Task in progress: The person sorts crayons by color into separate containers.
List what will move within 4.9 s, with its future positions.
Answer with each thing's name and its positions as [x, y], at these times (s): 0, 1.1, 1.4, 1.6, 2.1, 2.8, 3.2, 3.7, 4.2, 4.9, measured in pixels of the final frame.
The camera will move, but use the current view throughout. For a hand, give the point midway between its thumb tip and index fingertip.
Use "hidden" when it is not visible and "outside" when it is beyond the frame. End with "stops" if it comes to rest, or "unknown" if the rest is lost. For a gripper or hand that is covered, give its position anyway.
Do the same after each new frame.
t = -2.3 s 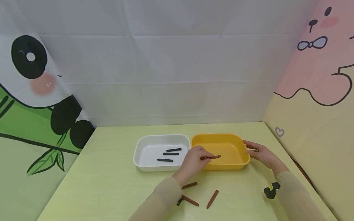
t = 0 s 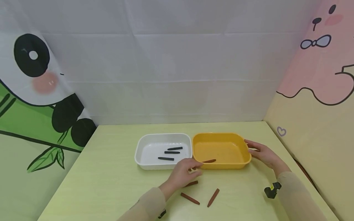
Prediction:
brown crayon: [191, 184] [191, 184] [191, 184] [191, 183] [192, 184] [205, 174] [210, 161] [212, 148] [211, 144] [211, 159]
left hand: [198, 168] [187, 183] [187, 183] [187, 184] [188, 184] [199, 174] [205, 162] [207, 150] [206, 145] [206, 141]

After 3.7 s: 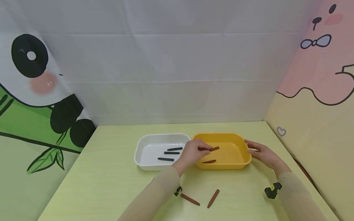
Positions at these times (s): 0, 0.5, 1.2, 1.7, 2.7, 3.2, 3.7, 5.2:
brown crayon: [212, 149] [211, 144] [211, 161] stops
left hand: [206, 151] [206, 145] [206, 141] [207, 150] [199, 164] [195, 183] [187, 195] [185, 198]

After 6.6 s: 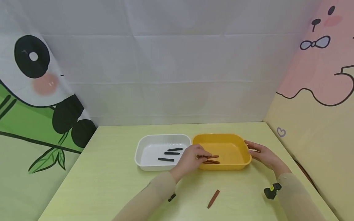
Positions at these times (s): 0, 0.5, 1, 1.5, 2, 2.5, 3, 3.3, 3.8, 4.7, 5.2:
brown crayon: [210, 157] [211, 149] [210, 156] stops
brown crayon: [213, 199] [213, 199] [213, 199] [213, 199] [213, 199] [213, 199] [213, 199] [213, 199] [213, 199] [218, 189] [218, 168]
left hand: [204, 157] [205, 149] [207, 148] [211, 156] [213, 169] [214, 183] [214, 192] [213, 194] [213, 198] [214, 189] [214, 168]

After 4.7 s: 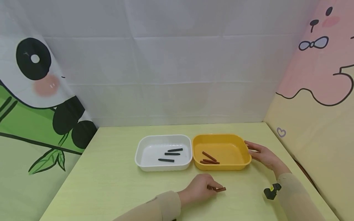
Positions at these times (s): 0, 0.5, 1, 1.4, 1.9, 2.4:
brown crayon: [218, 190] [217, 169] [216, 153] [213, 146] [212, 142] [210, 152]
left hand: [214, 189] [214, 169] [212, 153] [210, 146] [208, 142] [206, 140]

